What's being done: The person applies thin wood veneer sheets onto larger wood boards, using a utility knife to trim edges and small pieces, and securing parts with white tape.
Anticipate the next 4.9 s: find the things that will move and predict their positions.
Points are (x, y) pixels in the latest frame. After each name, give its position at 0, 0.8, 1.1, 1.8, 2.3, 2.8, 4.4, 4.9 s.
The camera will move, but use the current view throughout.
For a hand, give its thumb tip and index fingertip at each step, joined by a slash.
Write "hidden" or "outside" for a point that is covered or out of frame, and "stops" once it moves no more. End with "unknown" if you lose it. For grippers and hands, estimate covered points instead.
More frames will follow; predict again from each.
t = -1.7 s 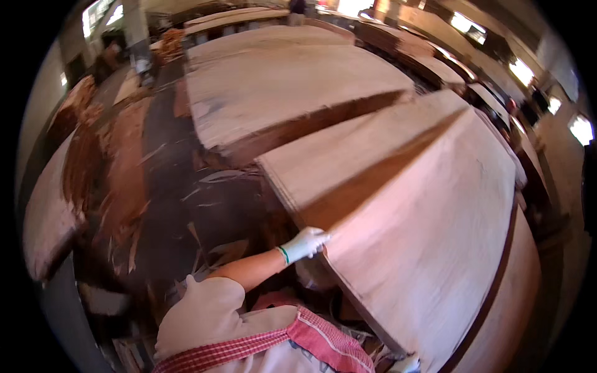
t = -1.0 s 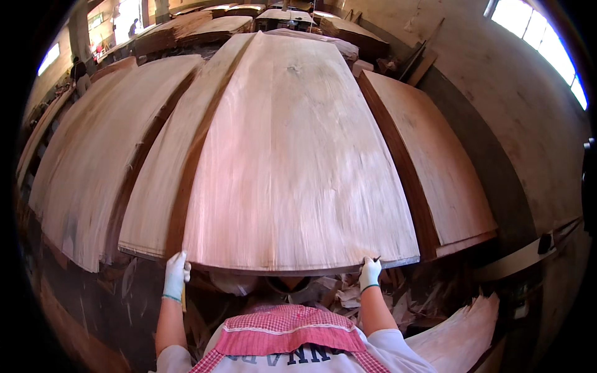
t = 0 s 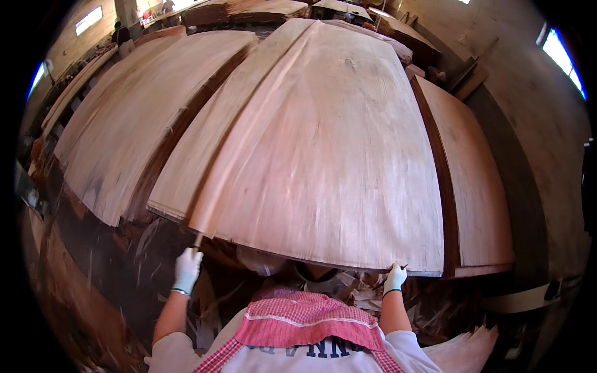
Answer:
large thin veneer sheet: (331, 149) (338, 149) (334, 150) (339, 165) (358, 160) (350, 157) (370, 112) (370, 112)
long narrow veneer strip: (457, 352) (457, 352) (457, 352) (457, 352) (457, 352) (457, 352) (457, 352) outside
bamboo stick: (198, 242) (207, 246) (177, 229) (190, 237) (273, 192) (282, 160) hidden hidden
black utility knife: (404, 267) (404, 268) (403, 267) (401, 262) (402, 266) (399, 264) (389, 340) (388, 371)
left hand: (200, 255)/(195, 259) (206, 262)/(200, 269) (184, 236)/(180, 243) (197, 257)/(197, 264) (246, 269)/(247, 276) (258, 225)/(261, 234) (293, 212)/(298, 201) (407, 289)/(411, 287)
right hand: (396, 263)/(395, 266) (395, 263)/(395, 264) (395, 262)/(395, 264) (393, 261)/(394, 263) (395, 264)/(395, 266) (394, 263)/(394, 265) (390, 337)/(387, 339) (389, 368)/outside

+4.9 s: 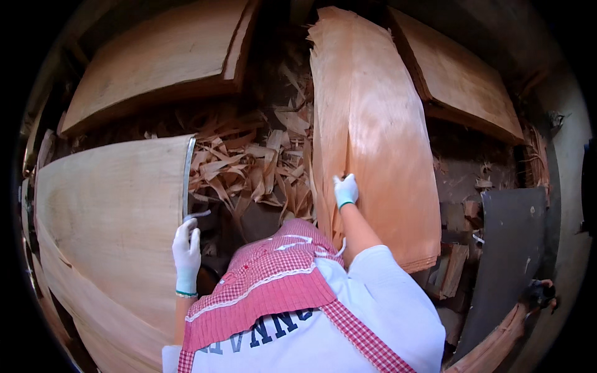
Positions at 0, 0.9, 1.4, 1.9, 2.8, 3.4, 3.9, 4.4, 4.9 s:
long narrow veneer strip: (336, 145) (304, 17) (272, 44) (151, 7) (68, 128) (54, 140) (58, 160) (49, 168) (45, 183)
black utility knife: (342, 177) (362, 214) (363, 99) (267, 33) (113, 85) (77, 126) (42, 134) (38, 157) (39, 177)
left hand: (195, 231)/(193, 222) (338, 70)/(341, 75) outside unknown
right hand: (337, 177)/(346, 180) (347, 210)/(358, 219) (349, 92)/(360, 91) (259, 35)/(262, 37) (113, 92)/(115, 92) (77, 129)/(78, 129) (44, 137)/(44, 136) (40, 160)/(40, 159) (34, 184)/(34, 187)

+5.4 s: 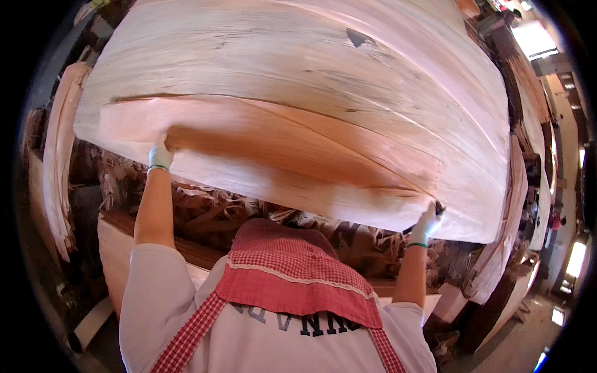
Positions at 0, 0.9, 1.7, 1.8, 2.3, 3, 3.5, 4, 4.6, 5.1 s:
long narrow veneer strip: (275, 140) (221, 136) (230, 149) (224, 155) (208, 165) (206, 152) (206, 146) (207, 150) (208, 154) (209, 144)
black utility knife: (424, 219) (314, 181) (343, 170) (333, 164) (302, 218) (326, 161) (262, 162) (325, 173) (277, 153) (328, 157)
left hand: (172, 146)/(166, 134) (116, 125)/(119, 122) (143, 141)/(148, 139) (141, 147)/(145, 144) (133, 152)/(134, 148) (243, 158)/(241, 150) (235, 149)/(232, 135) (250, 152)/(238, 135) (253, 156)/(238, 133) (255, 158)/(253, 148)
right hand: (432, 204)/(433, 202) (315, 183)/(312, 170) (336, 171)/(337, 168) (333, 167)/(335, 162) (303, 218)/(303, 211) (324, 161)/(327, 157) (263, 170)/(272, 167) (329, 177)/(332, 174) (286, 162)/(289, 158) (322, 167)/(331, 155)

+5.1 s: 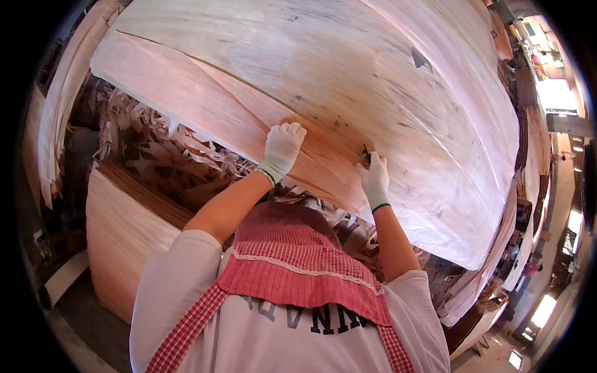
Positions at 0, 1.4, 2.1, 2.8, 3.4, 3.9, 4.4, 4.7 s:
long narrow veneer strip: (238, 112) (262, 24) (264, 13) stops
black utility knife: (368, 157) (431, 38) outside outside outside (287, 205) (282, 181) (297, 172)
white tape strip: hidden hidden hidden hidden (293, 9) (279, 193) (297, 137) (297, 140)
left hand: (299, 139)/(301, 128) (251, 76)/(247, 63) unknown
right hand: (360, 164)/(370, 155) (436, 41)/(440, 36) outside unknown

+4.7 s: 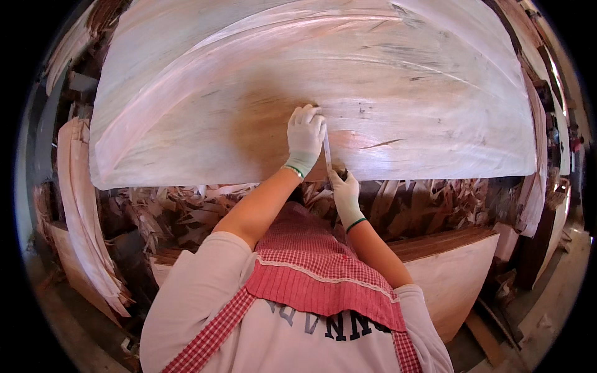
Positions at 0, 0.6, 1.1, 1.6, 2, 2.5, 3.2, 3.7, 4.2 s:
large thin veneer sheet: (308, 79) (308, 79) (308, 79) (308, 79) (308, 79) (285, 77) (315, 73) (317, 76) (304, 78)
black utility knife: (342, 174) (372, 158) (378, 164) (391, 155) (399, 211) (419, 187) (426, 150) (423, 141) (427, 145)
white tape strip: (326, 147) (320, 131) (320, 131) (320, 131) (320, 131) (320, 131) hidden hidden hidden
left hand: (325, 126)/(322, 118) (351, 168)/(355, 152) (346, 164)/(355, 149) (371, 143)/(382, 129) (248, 184)/(246, 182) (196, 177)/(194, 173) (216, 105)/(225, 113) (321, 98)/(319, 102) (214, 113)/(219, 111)
right hand: (331, 169)/(332, 167) (364, 159)/(370, 160) (370, 161)/(378, 167) (384, 157)/(392, 159) (405, 194)/(402, 198) (432, 165)/(433, 168) (445, 120)/(439, 125) (441, 110)/(440, 114) (444, 121)/(442, 123)

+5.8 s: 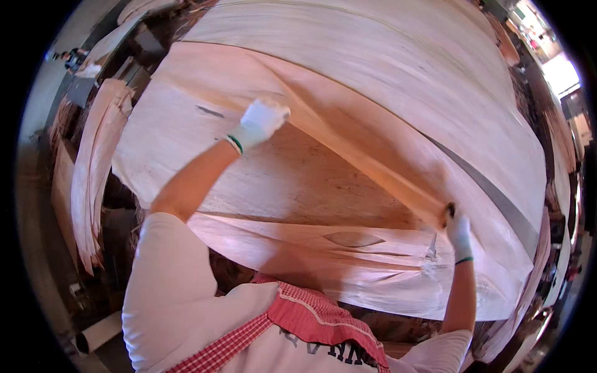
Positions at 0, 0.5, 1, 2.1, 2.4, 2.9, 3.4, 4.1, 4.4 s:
large thin veneer sheet: (312, 186) (380, 153) (402, 140) (363, 300) stops
long narrow veneer strip: (308, 252) (308, 252) (308, 252) (303, 244) (308, 214) (303, 198) (273, 241) (228, 143) (304, 183)
black utility knife: (451, 211) (503, 108) (471, 86) (431, 295) (486, 283) (579, 209) (557, 219) (297, 263) (445, 286)
left hand: (280, 118)/(281, 115) (340, 17)/(343, 14) (334, 59)/(346, 48) (301, 280)/(290, 257) (271, 253)/(246, 240) (234, 254)/(199, 238) (263, 272)/(301, 195) unknown
right hand: (448, 208)/(450, 206) (498, 106)/(501, 105) (474, 91)/(478, 85) (456, 270)/(452, 270) (538, 256)/(533, 245) unknown

